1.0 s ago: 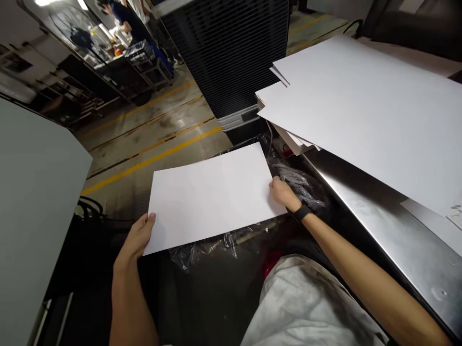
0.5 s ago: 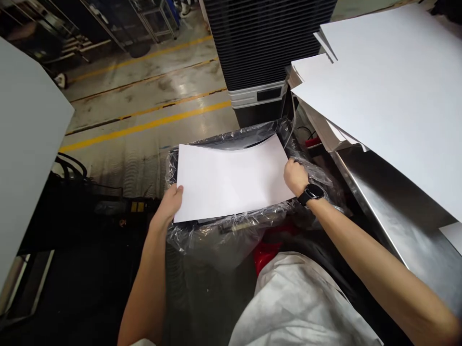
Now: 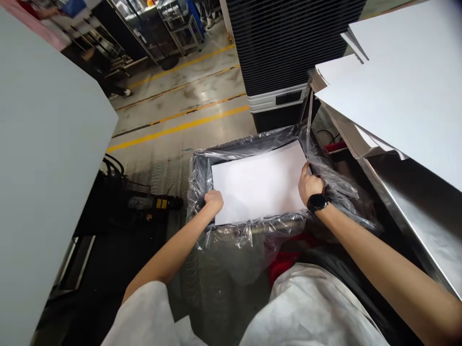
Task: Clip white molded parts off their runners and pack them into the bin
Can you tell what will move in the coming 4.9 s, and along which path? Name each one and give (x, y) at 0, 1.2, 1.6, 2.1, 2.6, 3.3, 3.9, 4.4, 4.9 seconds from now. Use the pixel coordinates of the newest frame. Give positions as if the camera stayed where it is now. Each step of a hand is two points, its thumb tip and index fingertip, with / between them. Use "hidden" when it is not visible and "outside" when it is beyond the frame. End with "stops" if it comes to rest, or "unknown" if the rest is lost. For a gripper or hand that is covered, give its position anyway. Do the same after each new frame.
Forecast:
left hand: (232, 191)/(227, 186) (298, 204)/(306, 194) (294, 206)/(306, 196) (299, 208)/(312, 202) (304, 207)/(311, 201) (301, 163)/(300, 151) (296, 193)/(298, 179) unknown
right hand: (301, 181)/(307, 169) (303, 204)/(302, 206) (304, 206)/(301, 210) (304, 207)/(301, 210) (304, 207)/(301, 211) (305, 208)/(303, 213) (305, 208)/(303, 212) (340, 218)/(331, 208) outside

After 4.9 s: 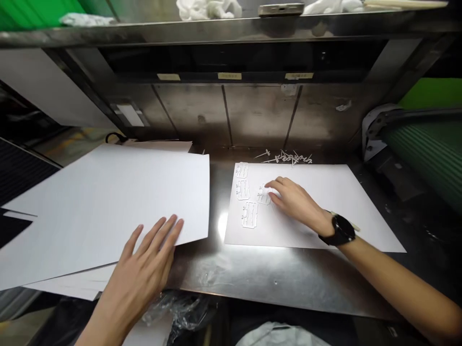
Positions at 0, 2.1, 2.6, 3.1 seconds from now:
white molded frame: (264, 195) outside hidden hidden
left hand: (171, 252)/(188, 222) (150, 332)/(155, 333) (157, 345)/(149, 342) outside

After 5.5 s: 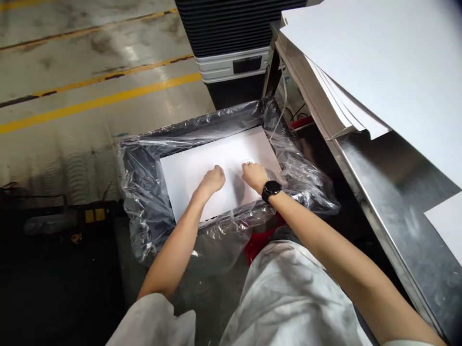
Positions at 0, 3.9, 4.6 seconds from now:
right hand: (241, 176)/(247, 169) outside outside

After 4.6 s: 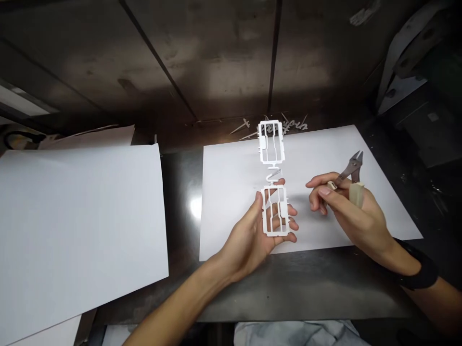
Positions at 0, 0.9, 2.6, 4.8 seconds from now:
cream-handled cutters: (352, 178) (338, 176) (328, 203) (324, 223)
white molded frame: (275, 210) (279, 214) (270, 212) (277, 222)
white molded frame with curly runner: (271, 142) (275, 142) (285, 145) (339, 175)
left hand: (265, 190)/(285, 184) (266, 195)/(290, 191) (256, 187)/(288, 200) (296, 227)/(292, 243)
right hand: (320, 188)/(308, 187) (315, 184)/(305, 188) (307, 209)/(324, 216) (308, 230)/(314, 235)

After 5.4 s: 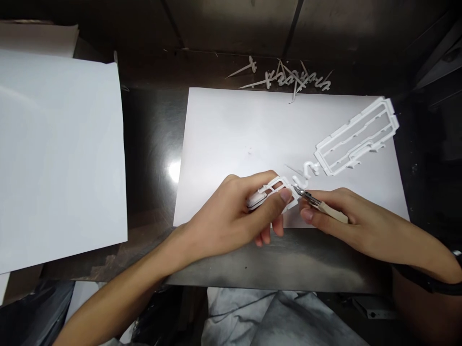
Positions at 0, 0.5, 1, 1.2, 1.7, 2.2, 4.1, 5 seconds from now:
cream-handled cutters: (318, 204) (321, 202) (329, 203) (332, 204) (332, 206) (327, 200) (317, 201) (322, 208)
white molded frame: (271, 193) (272, 192) (277, 202) (278, 202) (288, 204) (280, 193) (270, 189) (274, 196)
white molded frame with curly runner: (357, 136) (381, 137) (416, 149) (415, 152) (421, 172) (398, 139) (361, 147) (359, 151)
left hand: (297, 201)/(288, 218) (292, 206)/(286, 216) (295, 207)/(290, 216) (295, 208)/(291, 216) (298, 214)/(295, 209) (300, 208)/(291, 214) (291, 203)/(281, 215) (294, 207)/(285, 224)
right hand: (297, 218)/(309, 229) (308, 209)/(311, 215) (314, 206)/(319, 207) (316, 205)/(322, 207) (319, 205)/(333, 207) (313, 206)/(329, 215) (298, 204)/(320, 218) (298, 223)/(310, 231)

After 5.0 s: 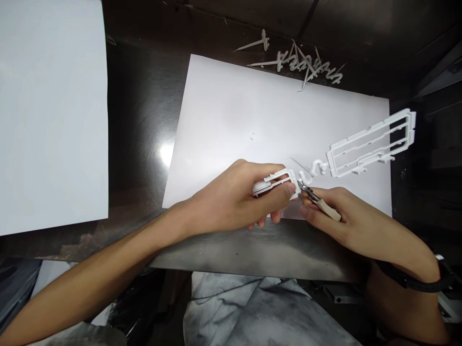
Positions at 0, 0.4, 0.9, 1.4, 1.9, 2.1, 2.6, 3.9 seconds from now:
cream-handled cutters: (319, 201) (321, 203) (317, 198) (337, 183) (310, 147) (296, 123) (279, 147) (433, 138)
white molded frame: (276, 183) (277, 184) (275, 181) (272, 173) (278, 196) (229, 125) (199, 111) (229, 163)
white molded frame with curly runner: (371, 143) (373, 148) (377, 142) (271, 118) (271, 118) (271, 118) (259, 120) (308, 160)
left hand: (297, 196)/(285, 212) (297, 193)/(283, 215) (295, 190)/(284, 211) (301, 185)/(292, 198) (303, 212)/(326, 209) (251, 122)/(282, 65) (119, 26)/(205, 7) (226, 109)/(237, 152)
right hand: (294, 214)/(304, 223) (298, 218)/(298, 223) (295, 205)/(316, 220) (307, 190)/(323, 207) (309, 156)/(303, 150) (299, 130)/(289, 129) (264, 148)/(267, 153) (371, 150)/(372, 153)

